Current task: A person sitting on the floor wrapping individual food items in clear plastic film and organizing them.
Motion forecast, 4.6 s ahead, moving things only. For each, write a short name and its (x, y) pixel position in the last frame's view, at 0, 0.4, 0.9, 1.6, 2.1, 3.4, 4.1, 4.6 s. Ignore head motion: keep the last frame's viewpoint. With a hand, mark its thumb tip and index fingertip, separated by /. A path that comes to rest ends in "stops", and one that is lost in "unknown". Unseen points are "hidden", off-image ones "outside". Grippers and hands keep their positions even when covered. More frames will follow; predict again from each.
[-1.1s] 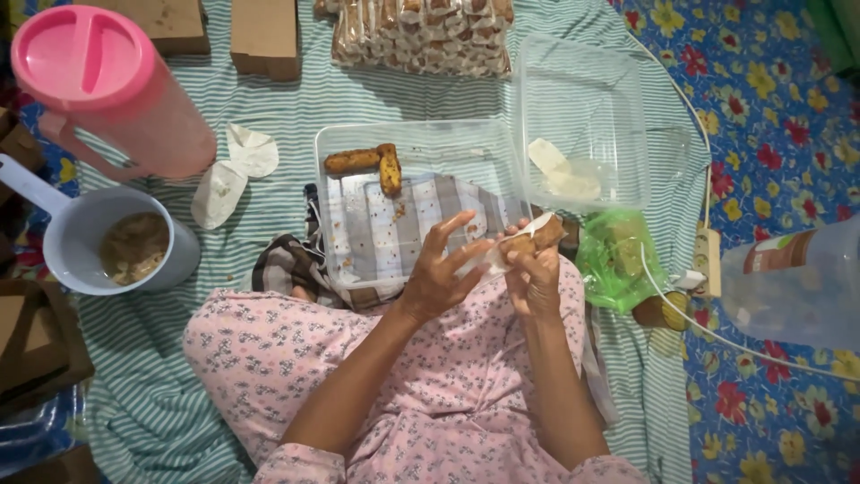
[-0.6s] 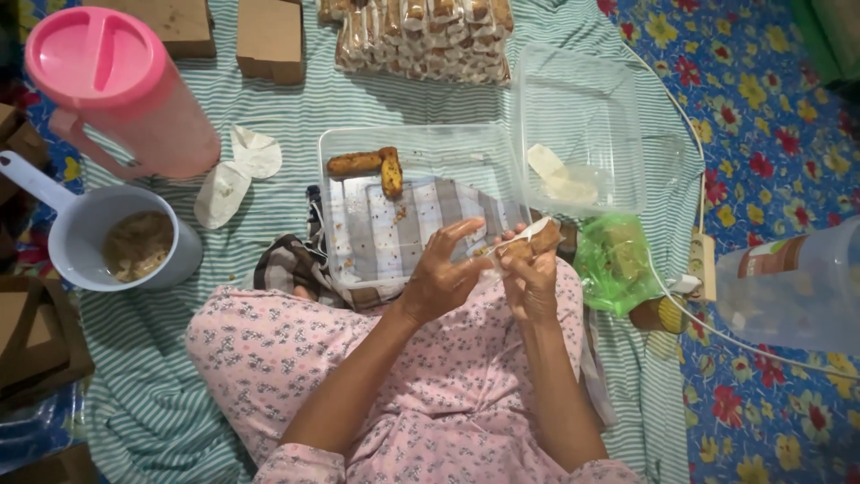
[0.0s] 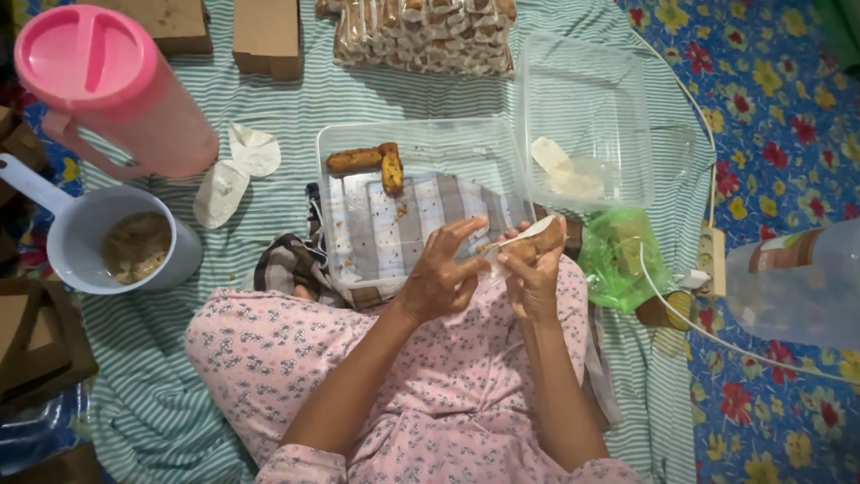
left hand: (478, 263)/(486, 268) (486, 267)/(486, 258) (489, 270)/(490, 260) (488, 277)/(499, 274) (490, 279)/(491, 280) (501, 283)/(497, 266) (492, 268)/(481, 274) (494, 267)/(479, 272)
right hand: (497, 258)/(561, 217) (497, 261)/(574, 216) (498, 261)/(576, 217) (499, 257)/(578, 225) (496, 258)/(583, 226) (496, 254)/(573, 229) (494, 260)/(568, 224) (486, 271)/(575, 223)

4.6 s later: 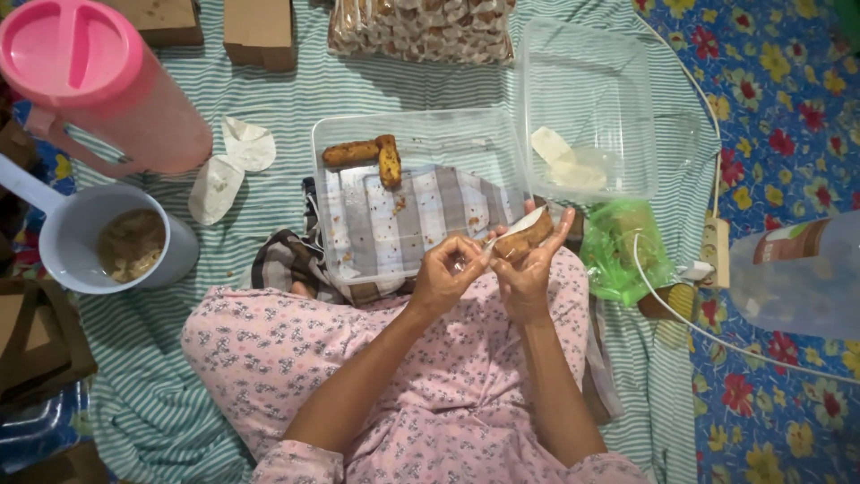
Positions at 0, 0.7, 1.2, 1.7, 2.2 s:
right hand: (484, 264)/(574, 215) (489, 261)/(573, 214) (487, 259)/(573, 215) (488, 263)/(560, 207) (526, 234)/(541, 205)

